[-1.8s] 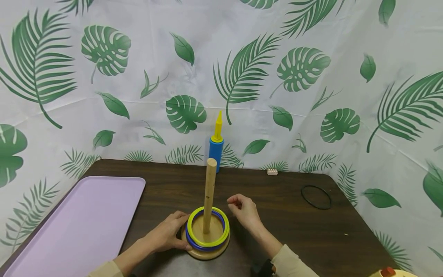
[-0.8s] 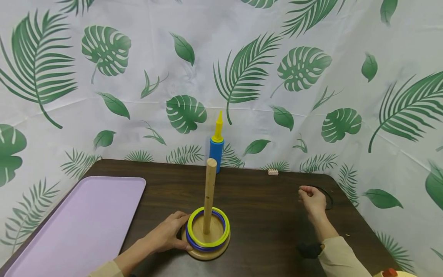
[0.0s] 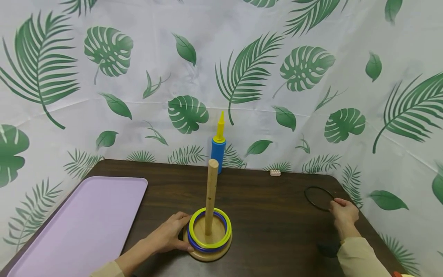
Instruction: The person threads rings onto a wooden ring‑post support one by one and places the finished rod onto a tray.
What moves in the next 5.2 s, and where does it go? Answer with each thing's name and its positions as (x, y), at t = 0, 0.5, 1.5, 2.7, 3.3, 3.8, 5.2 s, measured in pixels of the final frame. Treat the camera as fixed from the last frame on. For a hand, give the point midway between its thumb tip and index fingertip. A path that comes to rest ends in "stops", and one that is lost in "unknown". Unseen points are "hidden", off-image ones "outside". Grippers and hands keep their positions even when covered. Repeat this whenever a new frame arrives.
thin black ring: (320, 199) (321, 198) (321, 198) (320, 204) (305, 193) (281, 169) (212, 175)
right hand: (334, 202) (343, 206) (340, 206) (339, 206) (322, 195) (296, 167) (228, 160)

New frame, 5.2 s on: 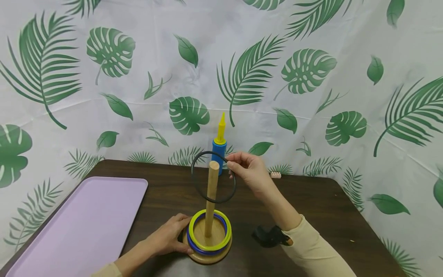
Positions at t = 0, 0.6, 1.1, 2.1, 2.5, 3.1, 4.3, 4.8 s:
thin black ring: (213, 177) (209, 216) (209, 225) (209, 227) stops
right hand: (229, 162) (221, 197) (220, 205) (222, 208) (222, 209) (222, 210) (223, 209) (226, 203)

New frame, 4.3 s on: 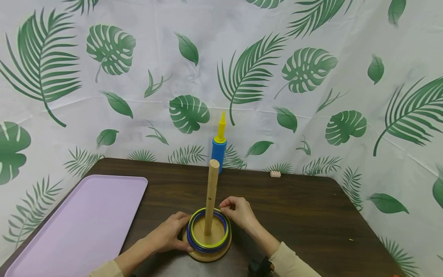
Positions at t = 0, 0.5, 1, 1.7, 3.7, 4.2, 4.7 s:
thin black ring: (208, 229) (209, 229) (209, 229) (209, 229) (224, 231) (227, 229) (230, 227)
wooden ring post with yellow and blue rings: (209, 219) (209, 219) (209, 219) (209, 219) (227, 219) (231, 217) (234, 215)
lilac plastic tray: (88, 226) (88, 226) (88, 226) (88, 226) hidden hidden (114, 224)
right hand: (223, 208) (225, 202) (224, 197) (212, 206) (231, 207) (235, 205) (239, 202)

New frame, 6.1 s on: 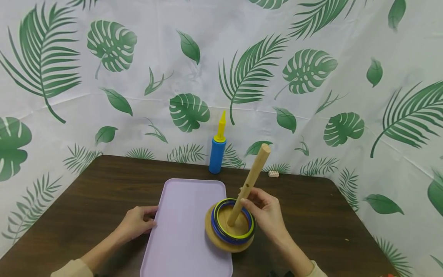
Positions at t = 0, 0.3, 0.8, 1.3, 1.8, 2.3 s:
lilac plastic tray: (190, 227) (203, 227) (217, 226) (225, 225) stops
left hand: (160, 217) (173, 215) (187, 212) (194, 211) stops

